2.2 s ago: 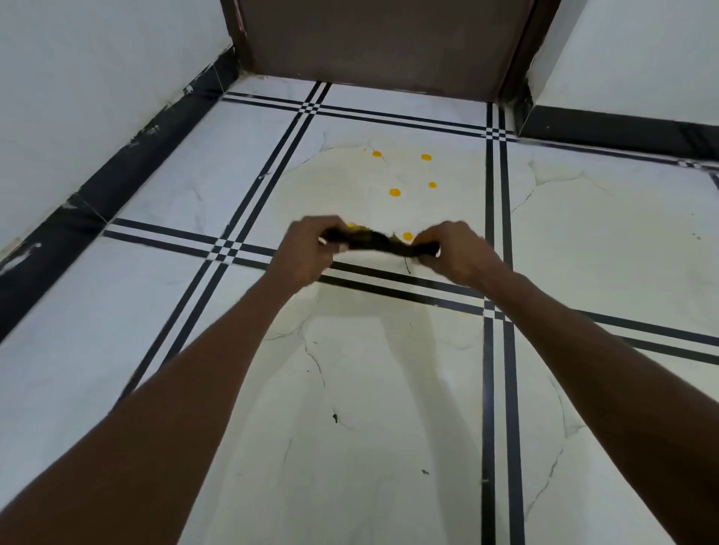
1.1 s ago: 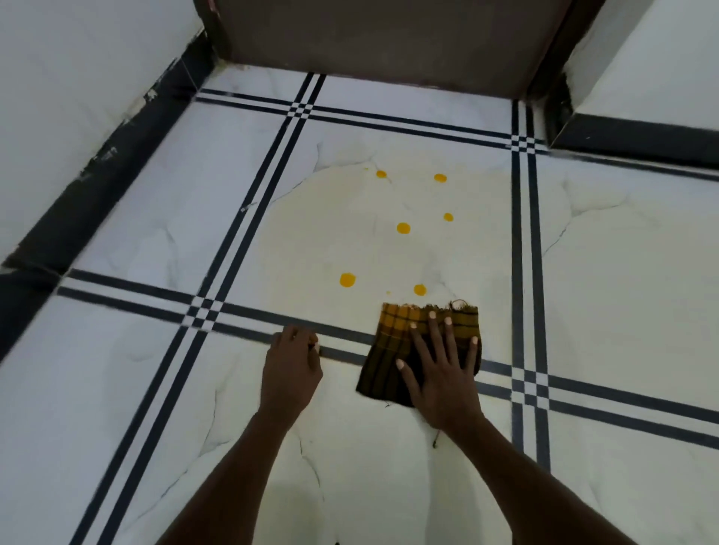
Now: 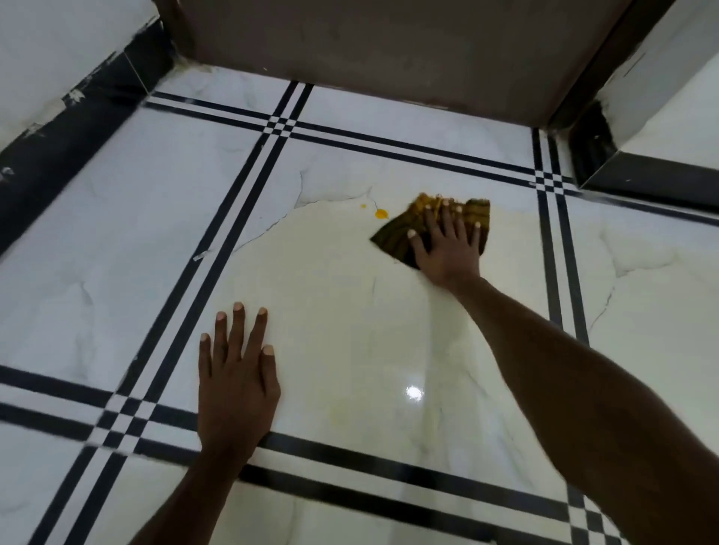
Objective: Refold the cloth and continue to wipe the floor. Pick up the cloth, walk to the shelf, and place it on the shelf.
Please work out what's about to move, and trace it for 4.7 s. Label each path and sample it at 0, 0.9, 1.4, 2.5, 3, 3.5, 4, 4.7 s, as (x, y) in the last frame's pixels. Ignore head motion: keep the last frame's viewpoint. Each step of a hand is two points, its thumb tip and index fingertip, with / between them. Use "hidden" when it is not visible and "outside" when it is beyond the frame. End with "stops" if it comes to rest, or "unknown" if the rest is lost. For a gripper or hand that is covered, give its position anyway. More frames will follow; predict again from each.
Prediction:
dark green and yellow plaid cloth: (436, 230) (425, 232) (437, 268) (418, 286) (358, 337) (405, 371) hidden hidden
left hand: (266, 350)/(256, 312) (263, 346)/(254, 310) (264, 347)/(255, 311) (265, 349)/(256, 313) (276, 342)/(259, 319) (378, 342)/(362, 346) unknown
right hand: (411, 234)/(428, 210) (403, 240)/(408, 215) (418, 281)/(421, 252) (402, 298)/(412, 267) (344, 346)/(346, 307) (441, 333)/(433, 311) (711, 246)/(544, 301) unknown

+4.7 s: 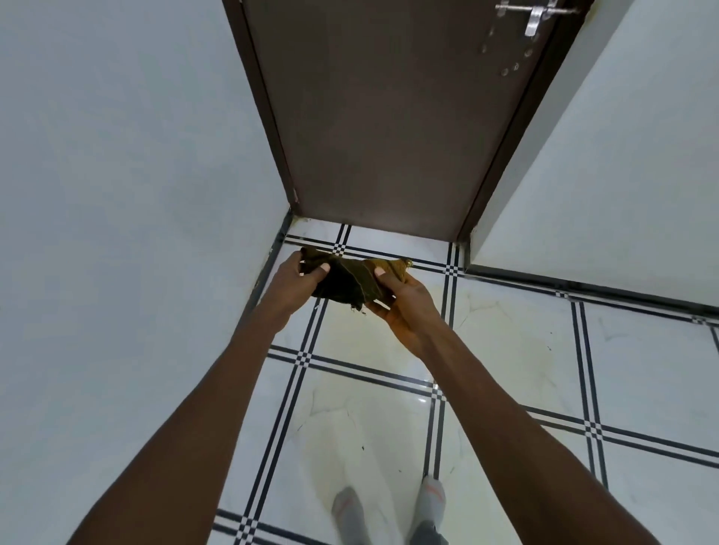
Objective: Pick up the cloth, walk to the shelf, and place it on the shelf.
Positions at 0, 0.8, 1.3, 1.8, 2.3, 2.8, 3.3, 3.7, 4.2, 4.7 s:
dark green and yellow plaid cloth: (355, 279) (419, 308) (455, 307) (444, 332) (431, 352) (446, 350) (453, 339) (453, 356) (437, 365) (442, 481)
left hand: (329, 266)/(319, 256) (399, 289)/(395, 287) (463, 256)/(457, 252) (478, 240)/(469, 236) (387, 273)/(382, 277) (408, 320)/(410, 335) (402, 306)/(390, 318) (426, 341)/(405, 316) (395, 363)/(387, 349) (388, 439)/(380, 414)
right hand: (376, 274)/(370, 269) (445, 286)/(430, 296) (456, 312)/(481, 258) (452, 325)/(440, 305) (445, 305)/(438, 318) (459, 302)/(445, 304) (483, 291)/(480, 298) (479, 343)/(466, 305) (469, 331)/(473, 335) (476, 422)/(464, 402)

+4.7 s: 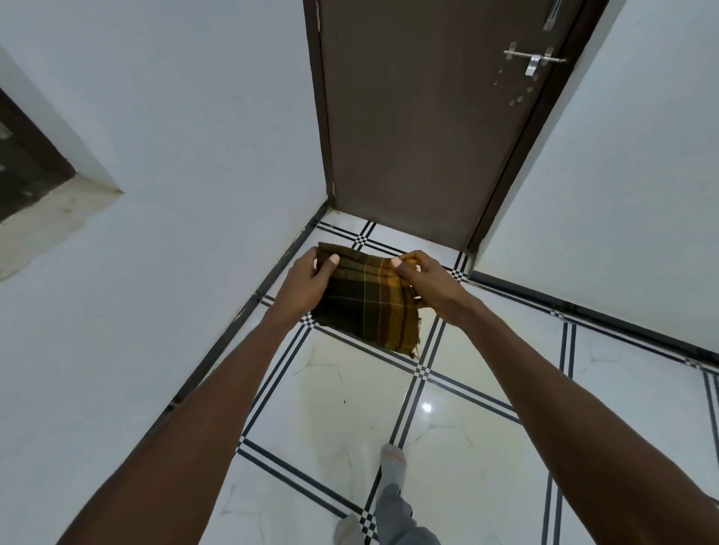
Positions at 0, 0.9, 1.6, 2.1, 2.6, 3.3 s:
dark green and yellow plaid cloth: (367, 298) (362, 388) outside hidden hidden hidden
left hand: (338, 253)/(340, 253) (314, 374)/(305, 359) outside unknown
right hand: (392, 261)/(393, 263) (385, 368)/(379, 368) outside unknown

